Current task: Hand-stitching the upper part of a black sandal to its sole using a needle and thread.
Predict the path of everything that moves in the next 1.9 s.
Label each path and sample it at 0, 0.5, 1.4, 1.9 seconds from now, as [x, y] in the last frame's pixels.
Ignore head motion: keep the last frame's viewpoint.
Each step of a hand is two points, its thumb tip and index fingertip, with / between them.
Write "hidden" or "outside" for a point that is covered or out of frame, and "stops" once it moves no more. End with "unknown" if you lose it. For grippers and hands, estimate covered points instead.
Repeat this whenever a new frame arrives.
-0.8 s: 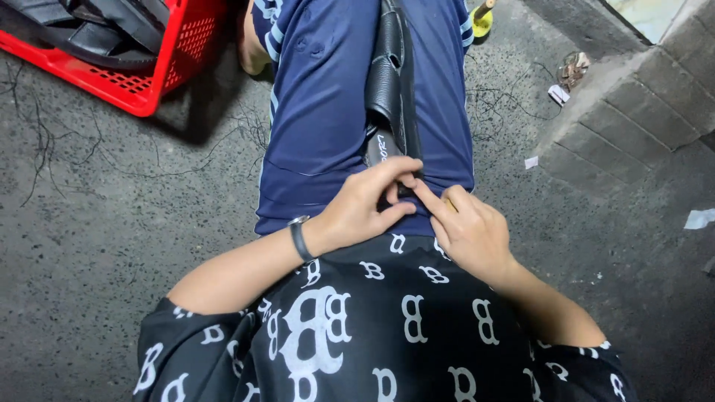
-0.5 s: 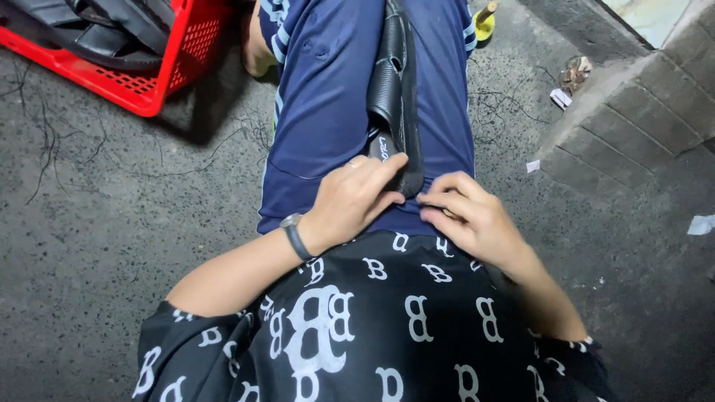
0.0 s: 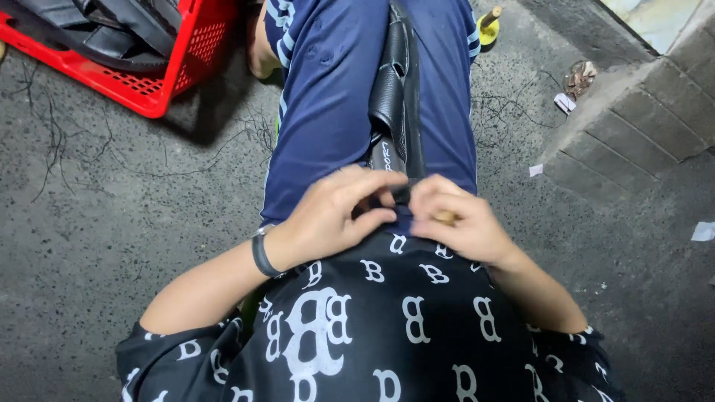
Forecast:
stitching awl with wooden handle: [445, 217] [460, 208] [405, 190] [403, 193]
left hand: [391, 208]/[401, 174] [360, 160]/[361, 147] [300, 141]/[311, 103] [407, 206]/[385, 197]
right hand: [422, 229]/[424, 224] [442, 210]/[442, 171] [436, 205]/[409, 183] [417, 205]/[414, 194]

